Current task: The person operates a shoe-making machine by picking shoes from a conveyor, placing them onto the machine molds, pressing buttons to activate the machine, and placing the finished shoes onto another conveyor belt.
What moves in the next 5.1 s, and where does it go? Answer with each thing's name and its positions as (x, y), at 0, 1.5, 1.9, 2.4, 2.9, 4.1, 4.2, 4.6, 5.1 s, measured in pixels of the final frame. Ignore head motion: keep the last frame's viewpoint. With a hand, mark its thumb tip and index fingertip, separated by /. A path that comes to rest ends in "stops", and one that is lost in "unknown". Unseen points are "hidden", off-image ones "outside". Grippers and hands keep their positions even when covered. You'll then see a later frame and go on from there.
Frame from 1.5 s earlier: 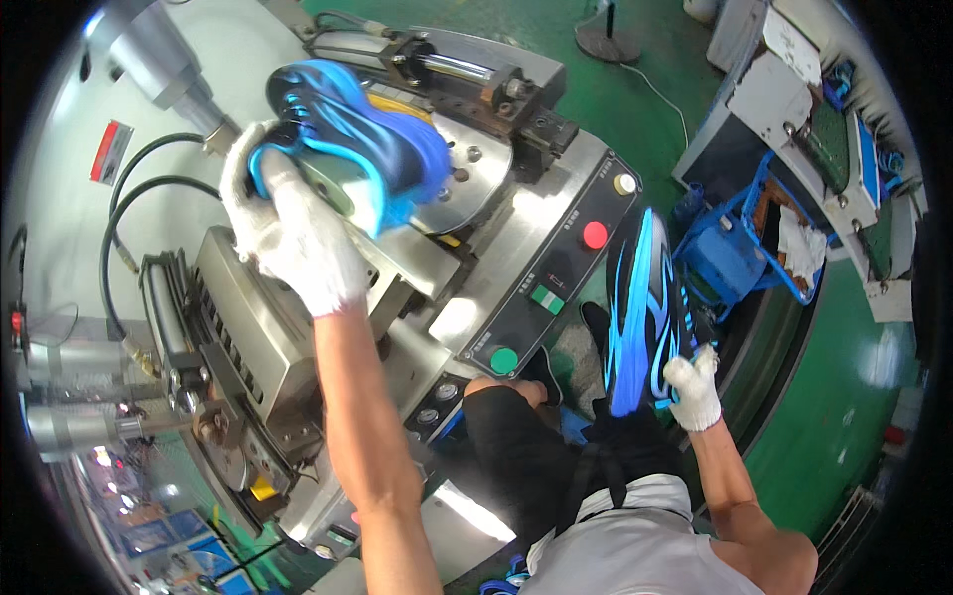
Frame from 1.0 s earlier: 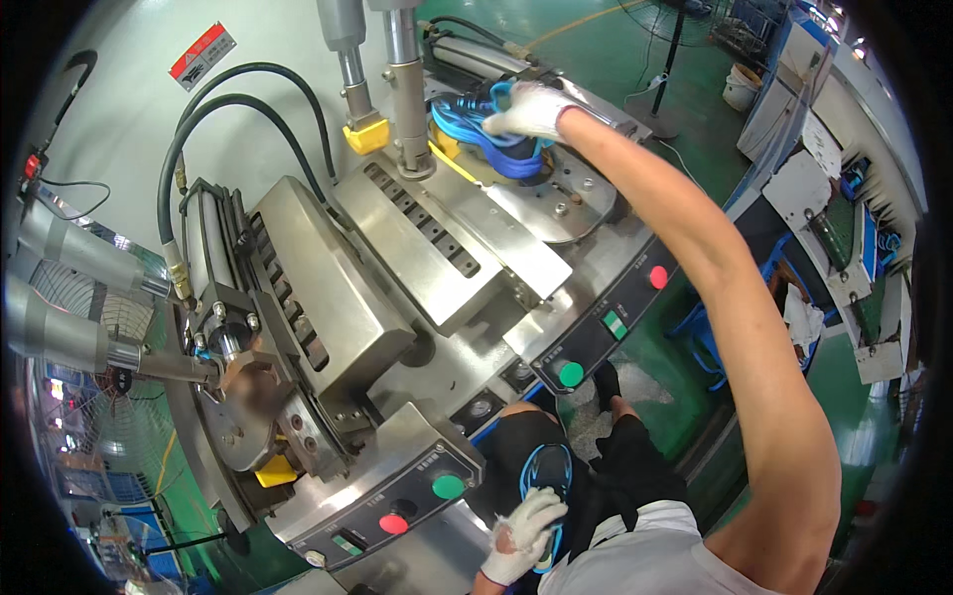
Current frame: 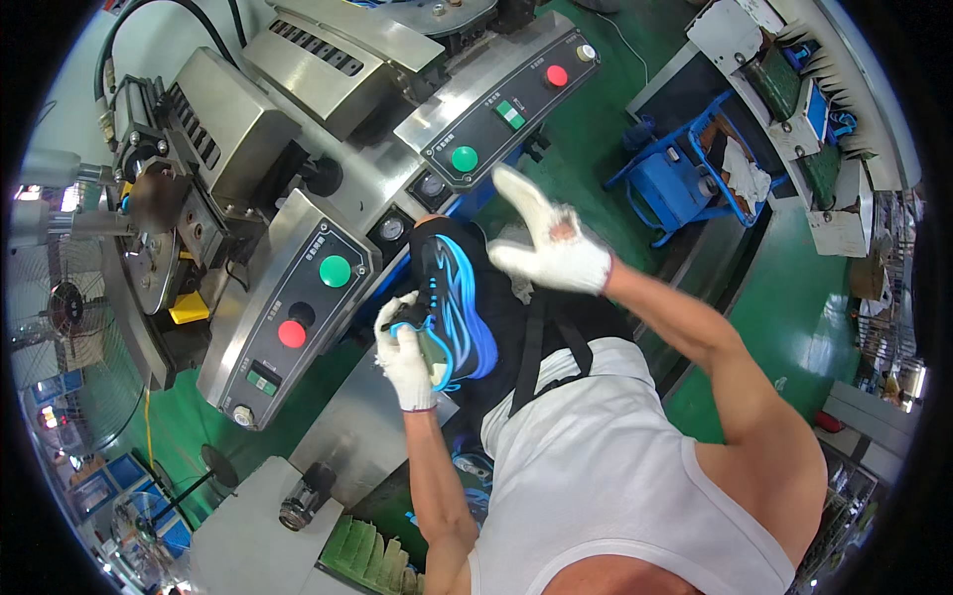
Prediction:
black and blue sneaker: hidden (165, 218) (197, 224) (196, 403) (341, 432) (436, 333) (501, 278) (836, 168) (839, 158)
black and blue sneaker: hidden (421, 255) (480, 253) (345, 228) (198, 191) (133, 206) stops
left hand: (412, 320)/(402, 297) (184, 250)/(169, 238) (186, 206)/(158, 213) (231, 431)/(196, 440) (387, 433)/(360, 438) (433, 352)/(399, 328) (490, 307)/(460, 275) (730, 308)/(763, 272) (378, 429)/(361, 425)
right hand: (496, 259)/(499, 180) (507, 265)/(445, 249) (547, 298)/(517, 255) (407, 235)/(405, 209) (181, 196)/(181, 177) (507, 388)/(473, 312) (520, 373)/(515, 302) (807, 179)/(815, 178) (824, 158)/(833, 176)

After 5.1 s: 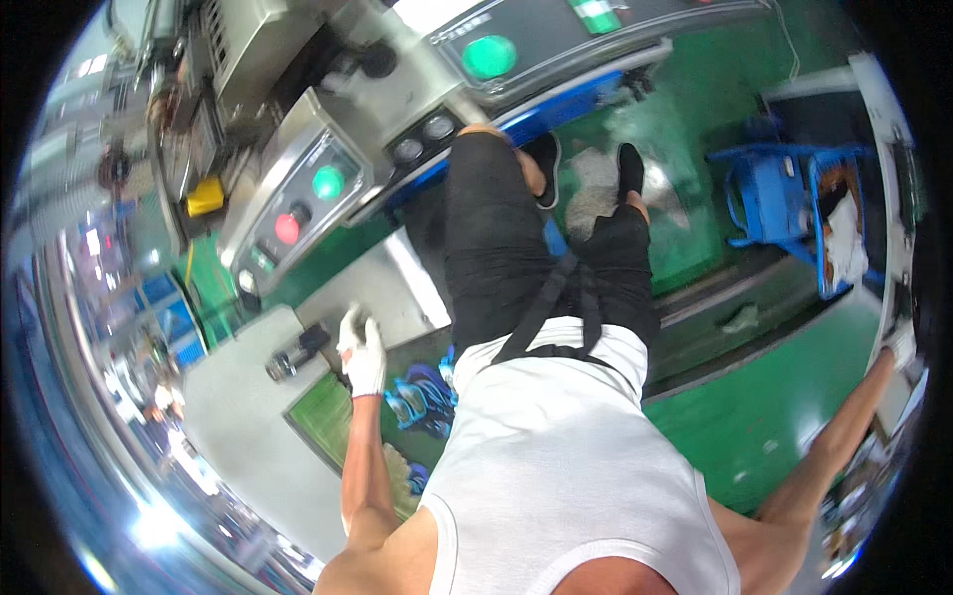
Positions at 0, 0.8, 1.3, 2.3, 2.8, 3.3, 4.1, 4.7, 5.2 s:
black and blue sneaker: hidden hidden hidden hidden hidden hidden outside (479, 128) (483, 232)
black and blue sneaker: hidden (423, 360) (479, 301) (562, 246) (595, 246) (645, 219) (676, 179) outside outside
left hand: (369, 320)/(357, 310) (436, 374)/(416, 361) (460, 330)/(473, 278) (503, 286)/(495, 254) (441, 212)/(434, 174) outside outside (436, 158)/(455, 129) (473, 259)/(470, 244)
right hand: (916, 312)/(913, 334) (422, 318)/(392, 265) (494, 338)/(483, 264) (573, 298)/(574, 254) (599, 301)/(617, 240) (625, 295)/(644, 265) (642, 259)/(662, 236) outside/(718, 1) outside

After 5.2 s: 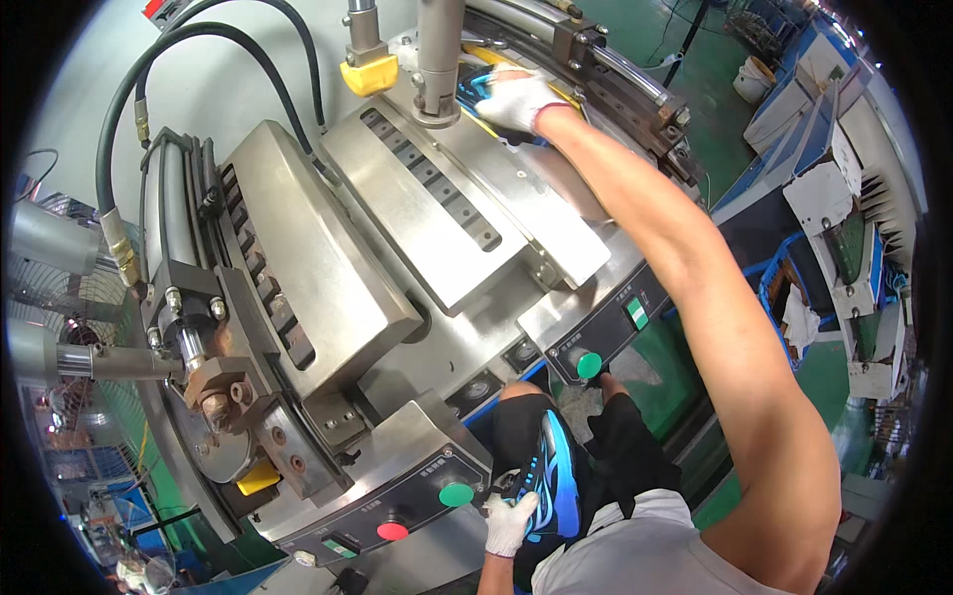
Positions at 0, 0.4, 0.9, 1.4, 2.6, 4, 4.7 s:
black and blue sneaker: (548, 476) (550, 475) (572, 482) (834, 397) (894, 304) stops
black and blue sneaker: (180, 343) (180, 343) (180, 343) hidden hidden (248, 360) (280, 585)
black and blue sneaker: (491, 97) (518, 39) stops
black and blue sneaker: hidden hidden hidden hidden outside (581, 474) (485, 441)
left hand: (533, 496)/(520, 482) (536, 488)/(520, 472) (539, 468)/(516, 456) (805, 478)/(827, 433) outside (253, 322)/(208, 313) (306, 581)/(267, 583)
right hand: (492, 97)/(505, 89) (514, 142)/(539, 104) (564, 409)/(578, 341) (794, 445)/(844, 435) (658, 420)/(656, 382) (622, 522)/(585, 468) (519, 507)/(501, 466)

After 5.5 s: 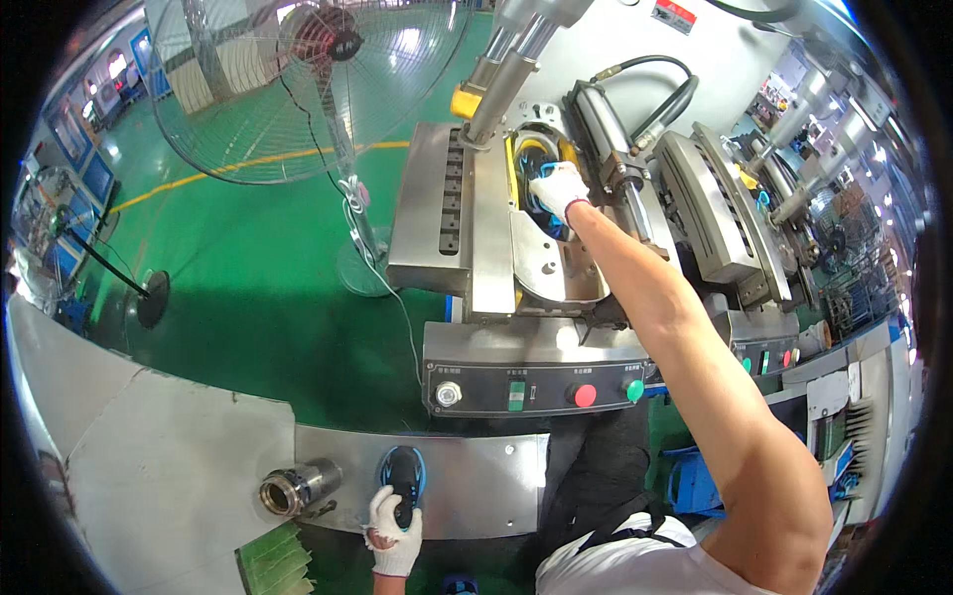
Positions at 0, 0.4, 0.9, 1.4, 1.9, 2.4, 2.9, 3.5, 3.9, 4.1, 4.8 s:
black and blue sneaker: (402, 479) (404, 487) (562, 493) (847, 453) (844, 438) (852, 427) stops
black and blue sneaker: (761, 199) (761, 199) (761, 199) (761, 199) (761, 199) (761, 199) (761, 199) (761, 199) (761, 199) (761, 199) (717, 223)
black and blue sneaker: (545, 201) (577, 178) stops
black and blue sneaker: (460, 586) (460, 586) (460, 586) (460, 586) (460, 586) (460, 586) (462, 594) (668, 479) (737, 478) (749, 468) (719, 453)
left hand: (416, 513)/(397, 499) (404, 504)/(387, 492) (532, 489)/(520, 468) (785, 505)/(812, 480) (649, 501)/(652, 484) (370, 594)/(358, 593) outside (646, 499)/(657, 455) (755, 364)/(775, 328) (760, 284)/(759, 250) (730, 201)/(727, 192)
right hand: (540, 183)/(552, 177) (582, 394)/(607, 320) (609, 506)/(637, 437) (803, 458)/(823, 462) (834, 433)/(830, 444) (704, 456)/(710, 443) (632, 476)/(626, 445) (655, 501)/(652, 450) (723, 502)/(717, 482) (731, 497)/(721, 483) (695, 506)/(700, 498)

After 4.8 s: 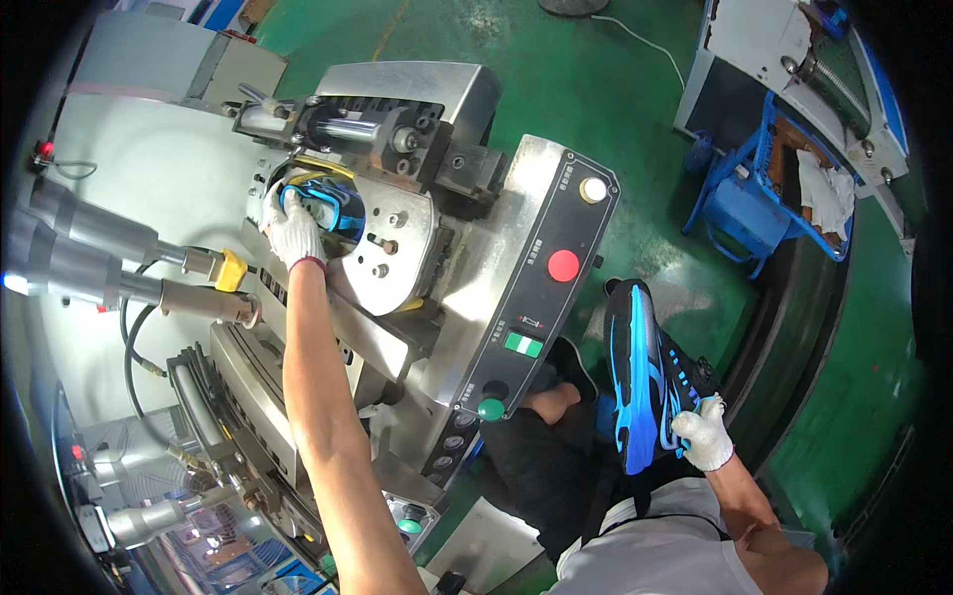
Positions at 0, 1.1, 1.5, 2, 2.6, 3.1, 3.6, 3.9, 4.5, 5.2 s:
black and blue sneaker: (323, 205) (492, 515) (498, 527) (570, 528) hidden hidden hidden hidden hidden hidden
black and blue sneaker: (649, 375) (332, 199) (264, 233) stops
black and blue sneaker: outside outside outside outside outside outside outside outside outside (487, 562)
left hand: (287, 189)/(280, 181) (537, 524)/(536, 513) (538, 516)/(535, 508) (558, 479)/(560, 469) (772, 495)/(805, 485) (571, 494)/(566, 489) (536, 580)/(531, 583) outside (556, 578)/(545, 582) (309, 506)/(285, 498)
right hand: (672, 452)/(680, 428) (334, 198)/(351, 163) (415, 413)/(385, 357) (594, 508)/(597, 440) unknown

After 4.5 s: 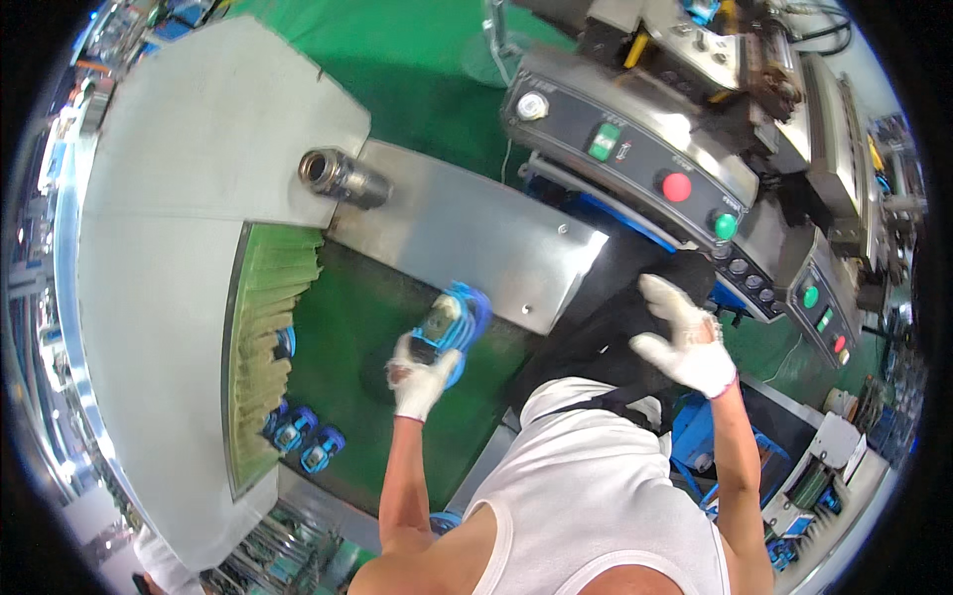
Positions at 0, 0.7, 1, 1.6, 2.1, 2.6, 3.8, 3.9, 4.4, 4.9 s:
black and blue sneaker: (700, 12) (700, 12) (669, 13) (649, 34) (437, 218) (451, 201) hidden (855, 507) (833, 492) (845, 482)
black and blue sneaker: (447, 330) (719, 327) (747, 350) (750, 290) (684, 17) (680, 30) hidden hidden hidden hidden
left hand: (454, 352)/(422, 335) (696, 52)/(693, 18) (676, 29)/outside (580, 58)/outside (434, 266)/(413, 239) (444, 259)/(427, 232) (782, 499)/(811, 492) (768, 511)/(795, 510) (667, 362)/(671, 350) (390, 326)/(385, 319)
right hand: (643, 340)/(653, 280) (699, 369)/(698, 336) (717, 393)/(724, 354) (719, 337)/(724, 317) (689, 9)/(690, 16) (670, 19)/(677, 22) (799, 469)/(802, 492) (818, 475)/(812, 497) (818, 486)/(808, 498) (704, 349)/(732, 329)

